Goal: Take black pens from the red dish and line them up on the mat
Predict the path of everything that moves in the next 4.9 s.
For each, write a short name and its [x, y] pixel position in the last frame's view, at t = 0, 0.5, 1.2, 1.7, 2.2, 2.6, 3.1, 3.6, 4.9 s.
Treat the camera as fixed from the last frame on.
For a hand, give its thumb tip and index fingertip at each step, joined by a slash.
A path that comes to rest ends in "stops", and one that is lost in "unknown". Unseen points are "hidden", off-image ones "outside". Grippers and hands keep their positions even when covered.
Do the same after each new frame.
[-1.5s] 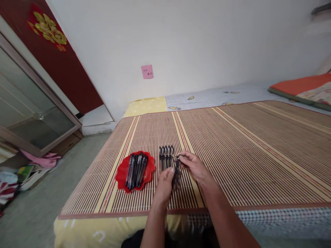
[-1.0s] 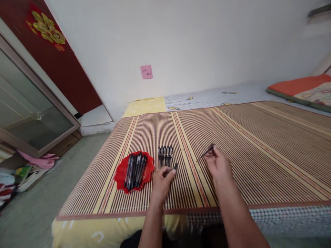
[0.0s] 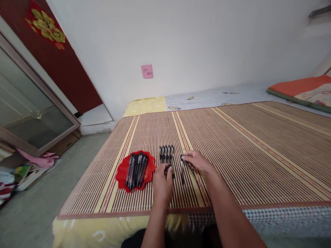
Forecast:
black pen: [183, 170] [178, 165] [179, 165] [178, 165] [178, 164] [177, 163] [177, 163] [177, 163] [177, 166]
left hand: [170, 167]/[172, 167] [179, 177]/[181, 169] [181, 179]/[184, 173] [179, 177]/[181, 174] [181, 178]/[184, 175] [179, 178]/[183, 176] [180, 177]/[184, 174] [180, 178]/[183, 174] [122, 170]/[132, 176]
right hand: [181, 156]/[184, 160] [178, 155]/[176, 154] [180, 158]/[176, 155] [178, 159]/[174, 156] [181, 158]/[175, 155] [183, 158]/[175, 153] [182, 158]/[175, 154] [182, 159]/[175, 155] [193, 144]/[190, 146]

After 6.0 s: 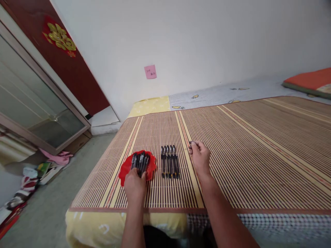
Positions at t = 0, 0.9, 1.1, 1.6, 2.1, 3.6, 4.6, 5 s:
black pen: [145, 165] [146, 166] [146, 167] [145, 159] [174, 166] [164, 168] [157, 167] [152, 167]
pen cap: hidden hidden hidden [145, 149] [172, 154] [186, 151] [185, 154] [184, 154]
left hand: [143, 172]/[140, 172] [142, 173]/[138, 177] [142, 173]/[139, 177] [149, 167]/[146, 174] [177, 170]/[174, 171] [169, 167]/[168, 168] [164, 165]/[164, 166] [160, 164]/[161, 165]
right hand: [192, 142]/[189, 144] [191, 142]/[188, 143] [190, 142]/[187, 144] [186, 143]/[183, 145] [171, 157]/[171, 157] [182, 151]/[181, 153] [188, 159]/[183, 152] [186, 159]/[182, 152]

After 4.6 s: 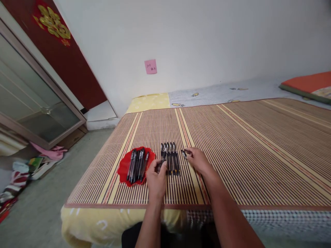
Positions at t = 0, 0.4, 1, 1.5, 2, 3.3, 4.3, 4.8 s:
black pen: [160, 163] [156, 163] [154, 162] [154, 161] [156, 161] [174, 163] [181, 161] [185, 163]
pen cap: [185, 152] [184, 151] [180, 147] [178, 147] stops
left hand: [165, 162]/[165, 163] [161, 161]/[161, 162] [159, 159]/[159, 160] [159, 159]/[159, 160] [162, 160]/[162, 161] [180, 164]/[175, 164] [182, 166]/[178, 173] [176, 164]/[176, 169]
right hand: [188, 156]/[183, 149] [186, 156]/[182, 149] [181, 150]/[177, 145] [178, 149]/[176, 144] [180, 145]/[179, 142] [178, 154]/[178, 155] [185, 149]/[184, 148] [182, 156]/[182, 155]

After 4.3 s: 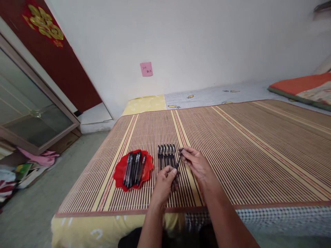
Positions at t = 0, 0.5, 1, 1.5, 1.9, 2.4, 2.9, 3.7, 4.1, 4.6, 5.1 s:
left hand: [178, 168]/[176, 176] [172, 166]/[173, 172] [174, 167]/[176, 168] [177, 174]/[179, 169] [179, 178]/[182, 170] [181, 178]/[184, 171] [184, 179]/[188, 175] stops
right hand: [181, 151]/[181, 150] [178, 158]/[178, 157] [175, 161]/[177, 163] [178, 155]/[180, 158] [179, 154]/[176, 153] [181, 155]/[176, 152] [182, 155]/[176, 153] [182, 155]/[177, 153] [181, 155]/[177, 153] [183, 155]/[178, 155] [183, 156]/[179, 154]

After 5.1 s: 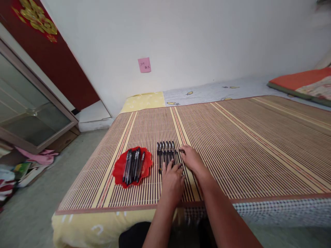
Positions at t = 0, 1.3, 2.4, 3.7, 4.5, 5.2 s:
left hand: [183, 175]/[186, 169] [183, 174]/[184, 169] [185, 176]/[185, 169] [180, 173]/[184, 170] [183, 176]/[187, 171] [154, 162]/[156, 158]

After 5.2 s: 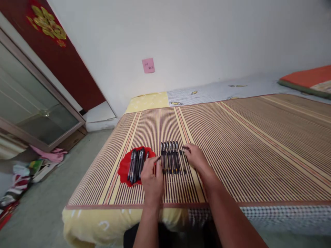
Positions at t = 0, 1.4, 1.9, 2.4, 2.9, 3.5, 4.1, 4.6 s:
black pen: [146, 159] [143, 158] [174, 159] [169, 163] [157, 158] stops
pen cap: hidden [143, 151] [174, 148] [196, 138] [186, 141] [181, 143] stops
left hand: [157, 162]/[160, 158] [143, 163]/[140, 165] [173, 162]/[169, 163] [173, 161]/[171, 161] [165, 155]/[163, 155] [164, 155]/[164, 154] stops
right hand: [185, 149]/[181, 147] [190, 140]/[187, 140] [173, 148]/[174, 151] [193, 137]/[192, 140] [184, 140]/[184, 139] [180, 143]/[180, 143] [181, 144]/[179, 142] [182, 142]/[181, 140]

